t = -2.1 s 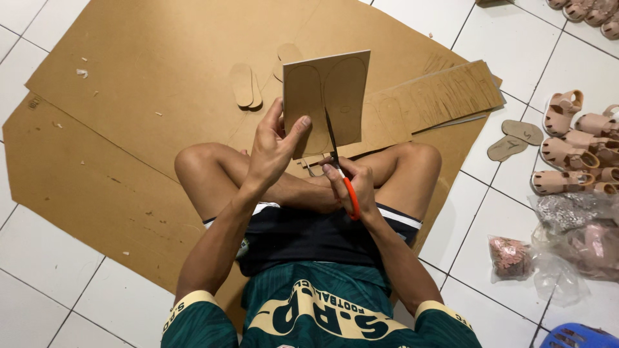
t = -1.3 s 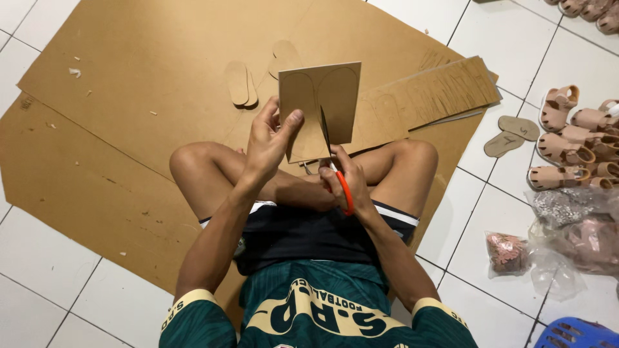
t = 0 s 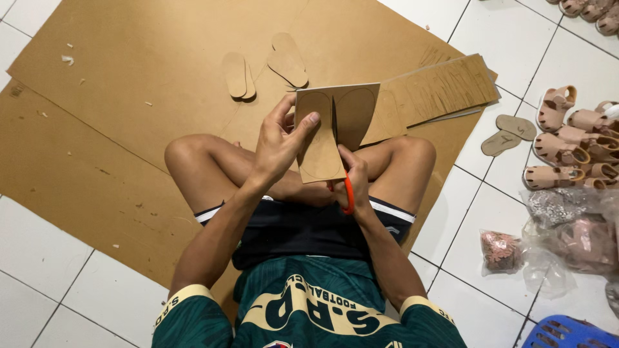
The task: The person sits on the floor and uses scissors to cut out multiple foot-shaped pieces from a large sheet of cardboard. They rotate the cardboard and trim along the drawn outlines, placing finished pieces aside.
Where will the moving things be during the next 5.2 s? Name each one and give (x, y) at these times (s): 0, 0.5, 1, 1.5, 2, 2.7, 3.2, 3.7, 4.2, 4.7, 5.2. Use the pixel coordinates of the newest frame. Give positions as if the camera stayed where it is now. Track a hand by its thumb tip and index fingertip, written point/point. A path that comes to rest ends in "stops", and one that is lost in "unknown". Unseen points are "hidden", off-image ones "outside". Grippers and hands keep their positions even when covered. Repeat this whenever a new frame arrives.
red-handled scissors: (345, 176) (342, 184) (342, 162) (339, 157) (341, 158) (339, 155) (339, 157) (345, 144) (333, 145) (331, 138) (335, 139)
cardboard sheet with drawn foot outlines: (336, 126) (333, 128) (337, 135) (337, 138) (336, 143) (332, 144) (327, 146) (339, 128) (347, 123) (346, 122) (350, 126)
left hand: (316, 116)/(314, 101) (315, 104)/(315, 104) (320, 115)/(321, 112) (320, 118)/(323, 109) (326, 125)/(326, 123) (325, 129)/(318, 93) (324, 131)/(323, 93) (327, 149)/(304, 99) (328, 116)/(301, 85) (316, 112)/(300, 87) (319, 117)/(305, 88)
right hand: (326, 159)/(326, 164) (325, 162)/(321, 164) (322, 161)/(322, 160) (321, 158)/(323, 154) (328, 153)/(328, 156) (333, 157)/(329, 159) (330, 158)/(327, 157) (334, 141)/(331, 144) (326, 140)/(319, 140) (321, 138)/(319, 137) (326, 140)/(324, 145)

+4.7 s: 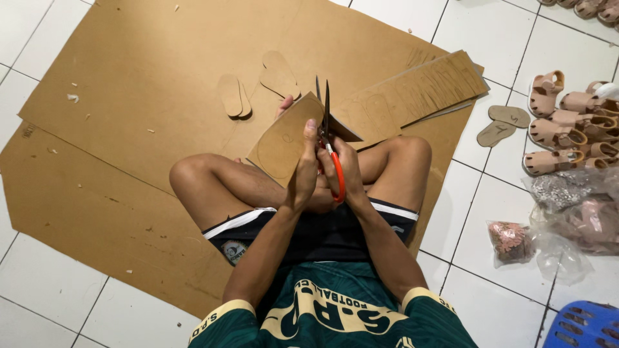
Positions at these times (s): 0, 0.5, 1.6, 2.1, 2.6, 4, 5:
red-handled scissors: (328, 145) (333, 146) (336, 147) (337, 149) (335, 152) (337, 161) (331, 162)
cardboard sheet with drawn foot outlines: (340, 129) (344, 131) (345, 136) hidden hidden (334, 98) (336, 97)
foot-shaped cardboard piece: (286, 140) (285, 140) (285, 136) (284, 134) (282, 127) (278, 110) (289, 105)
left hand: (311, 122)/(293, 100) (314, 126)/(298, 100) (313, 130)/(321, 127) (313, 131)/(321, 126) (307, 123)/(308, 117) (307, 126)/(306, 124) (304, 128)/(299, 120)
right hand: (319, 147)/(317, 146) (324, 147)/(322, 153) (322, 147)/(325, 149) (324, 149)/(323, 147) (322, 152)/(320, 151) (325, 162)/(322, 161) (318, 163)/(315, 156)

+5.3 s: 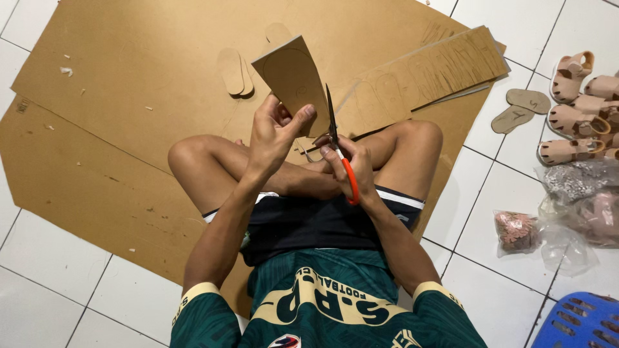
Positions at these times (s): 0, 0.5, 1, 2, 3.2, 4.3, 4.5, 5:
foot-shaped cardboard piece: (293, 85) (298, 85) (307, 102) (310, 117) (316, 134) (314, 146) (312, 146) (302, 136)
left hand: (311, 106)/(304, 100) (313, 107)/(307, 96) (316, 113)/(310, 101) (312, 112)/(305, 99) (318, 116)/(317, 110) (322, 131)/(323, 121) (321, 130)/(321, 120) (308, 124)/(310, 108)
right hand: (324, 149)/(318, 144) (327, 149)/(327, 152) (326, 149)/(324, 150) (335, 151)/(324, 128) (334, 146)/(327, 137) (333, 152)/(330, 150) (332, 155)/(331, 152) (331, 157)/(330, 157)

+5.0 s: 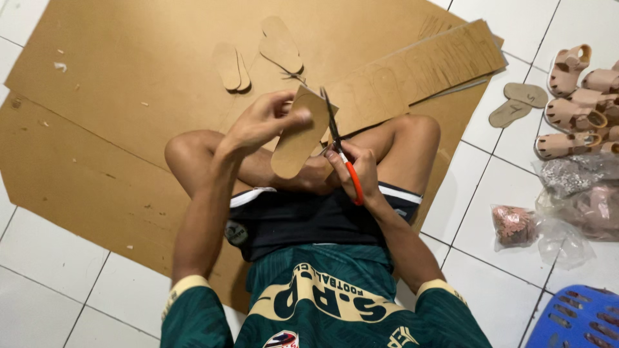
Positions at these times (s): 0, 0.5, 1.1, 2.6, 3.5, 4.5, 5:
red-handled scissors: (339, 148) (329, 133) (331, 131) (335, 132) (336, 135) stops
foot-shaped cardboard piece: (300, 131) (292, 105) (294, 116) (292, 113) (286, 108) stops
left hand: (305, 119)/(307, 103) (303, 101)/(285, 80) (307, 115)/(288, 89) (313, 107)/(300, 81) (308, 109)/(298, 83) (311, 111)/(308, 90) (312, 119)/(311, 117)
right hand: (328, 152)/(328, 152) (316, 135)/(315, 125) (321, 133)/(319, 132) (322, 131)/(322, 130) (324, 138)/(320, 137) stops

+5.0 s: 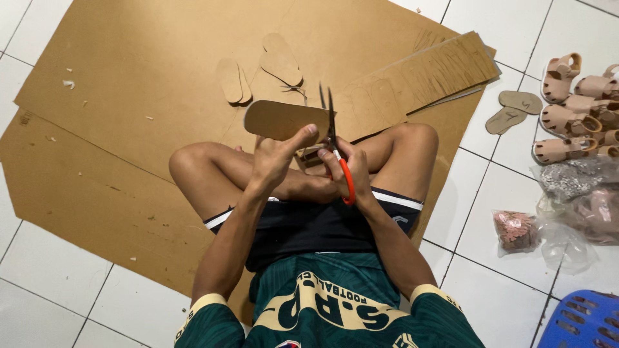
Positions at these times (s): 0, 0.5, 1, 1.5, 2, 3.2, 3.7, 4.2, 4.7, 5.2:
red-handled scissors: (335, 148) (336, 150) (335, 151) (335, 152) (336, 155) (342, 158) (360, 139) (375, 138) (360, 143) (358, 146)
foot-shaped cardboard piece: (286, 120) (286, 115) (284, 108) (285, 100) (287, 96) (280, 96) (310, 150) (313, 136) (330, 134) (322, 139)
left hand: (313, 128)/(312, 127) (311, 127)/(307, 121) (310, 126)/(308, 117) (309, 123)/(302, 107) (307, 123)/(300, 103) (294, 110)/(292, 102) (310, 143)/(316, 143) (305, 140)/(301, 118) (309, 137)/(305, 115) (310, 142)/(303, 118)
right hand: (323, 151)/(321, 148) (323, 153)/(318, 148) (322, 154)/(318, 152) (325, 157)/(323, 155) (326, 159)/(327, 161) (332, 160)/(334, 163) (328, 153)/(332, 138) (349, 139)/(351, 130) (331, 152)/(335, 138) (329, 153)/(334, 142)

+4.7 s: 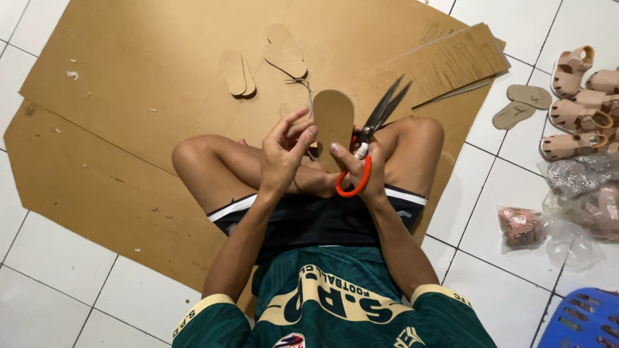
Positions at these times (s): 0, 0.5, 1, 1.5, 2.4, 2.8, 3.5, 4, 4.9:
red-handled scissors: (364, 137) (362, 140) (345, 158) (345, 163) (344, 165) (356, 149) (374, 156) (365, 137) (337, 156)
cardboard sheet with drawn foot outlines: (313, 146) (313, 146) (313, 146) (313, 146) (313, 146) (313, 146) (315, 130) (330, 115) (276, 79)
foot-shaped cardboard piece: (334, 128) (326, 133) (308, 146) (310, 150) (303, 151) (285, 119) (289, 53) (289, 53) hidden
left hand: (313, 130)/(308, 109) (314, 135)/(307, 111) (302, 122)/(305, 110) (305, 125)/(308, 113) (301, 125)/(306, 115) (279, 100)/(270, 86) (313, 128)/(308, 118) (309, 127)/(301, 131) (290, 101)/(280, 79)
right hand: (334, 146)/(339, 131) (332, 147)/(338, 136) (337, 165)/(332, 159) (336, 171)/(335, 167) (337, 173)/(335, 172) (358, 147)/(344, 159) (365, 151)/(360, 161) (342, 142)/(353, 134) (327, 161)/(320, 142)

